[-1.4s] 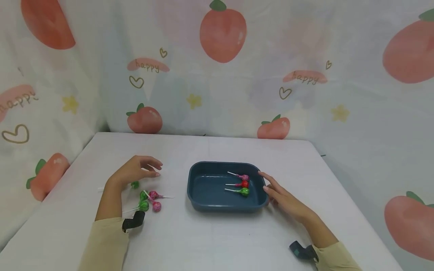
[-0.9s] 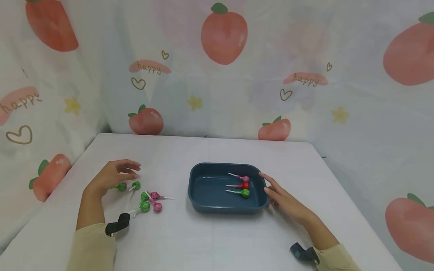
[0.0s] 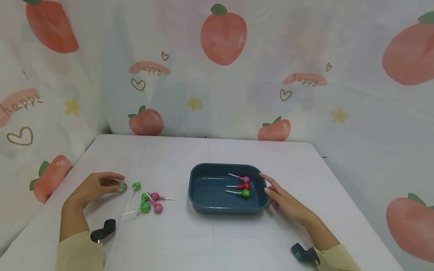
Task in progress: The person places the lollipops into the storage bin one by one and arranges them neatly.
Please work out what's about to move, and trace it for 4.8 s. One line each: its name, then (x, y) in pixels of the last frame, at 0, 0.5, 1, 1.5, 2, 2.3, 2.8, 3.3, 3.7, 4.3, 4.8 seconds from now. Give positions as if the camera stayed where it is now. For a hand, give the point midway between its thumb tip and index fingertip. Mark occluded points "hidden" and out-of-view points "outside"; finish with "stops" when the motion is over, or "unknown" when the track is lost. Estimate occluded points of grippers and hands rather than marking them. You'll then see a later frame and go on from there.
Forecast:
green lollipop: (121, 187) (121, 187) (124, 182) (132, 174) (139, 172) (143, 170) (156, 169) (174, 168) (185, 169) (198, 170) (210, 173)
left hand: (132, 184) (133, 187) (135, 183) (143, 174) (149, 172) (154, 171) (167, 169) (184, 169) (195, 170) (208, 171) (219, 174)

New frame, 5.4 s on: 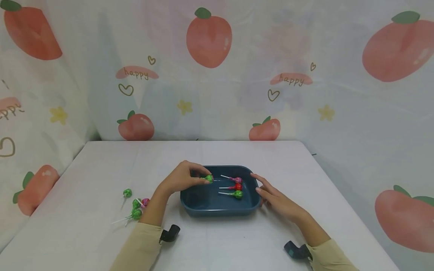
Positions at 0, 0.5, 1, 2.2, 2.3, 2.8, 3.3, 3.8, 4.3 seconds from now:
green lollipop: (208, 178) (218, 182) (229, 190) (235, 197) (236, 198) stops
left hand: (218, 179) (227, 182) (238, 189) (244, 197) (245, 198) (247, 200) (246, 198) stops

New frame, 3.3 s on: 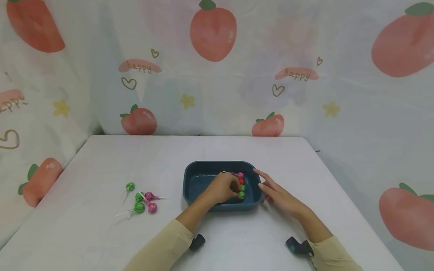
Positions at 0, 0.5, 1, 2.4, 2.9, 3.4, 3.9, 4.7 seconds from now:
left hand: (248, 194) (249, 194) (247, 193) (208, 179) (184, 170) (161, 169) (149, 176) (139, 185)

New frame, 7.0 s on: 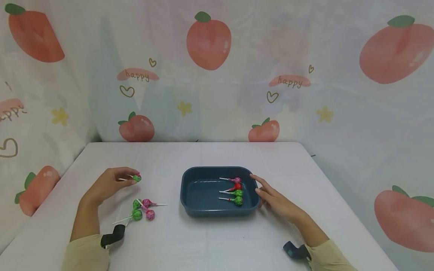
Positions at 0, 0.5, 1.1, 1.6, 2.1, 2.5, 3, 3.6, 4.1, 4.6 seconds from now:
green lollipop: (136, 178) (148, 172) (172, 173) (192, 177) (209, 182) (219, 188) (231, 196) (238, 203) (241, 207) (241, 207)
left hand: (146, 178) (159, 172) (182, 172) (202, 178) (219, 183) (229, 188) (240, 196) (248, 203) stops

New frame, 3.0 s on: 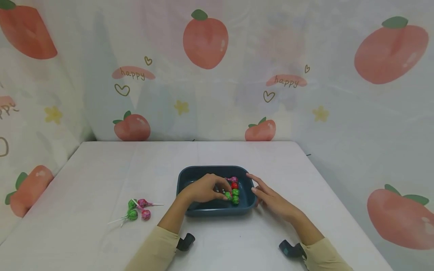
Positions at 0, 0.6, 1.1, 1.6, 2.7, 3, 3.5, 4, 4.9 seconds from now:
green lollipop: (227, 196) (234, 202) (238, 207) stops
left hand: (237, 195) (244, 202) (244, 202) (241, 202) (228, 199) (222, 198) (209, 194) (183, 181) (149, 187)

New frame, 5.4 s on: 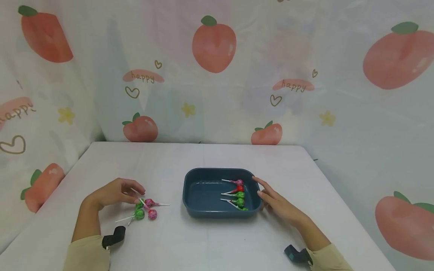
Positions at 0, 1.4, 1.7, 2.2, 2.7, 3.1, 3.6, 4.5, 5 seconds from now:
green lollipop: (139, 203) (140, 197) (138, 198) (141, 197) (143, 191) (144, 184) (152, 178) (176, 175) (186, 174)
left hand: (150, 197) (150, 194) (148, 195) (151, 198) (152, 193) (153, 186) (162, 180) (186, 176) (197, 176)

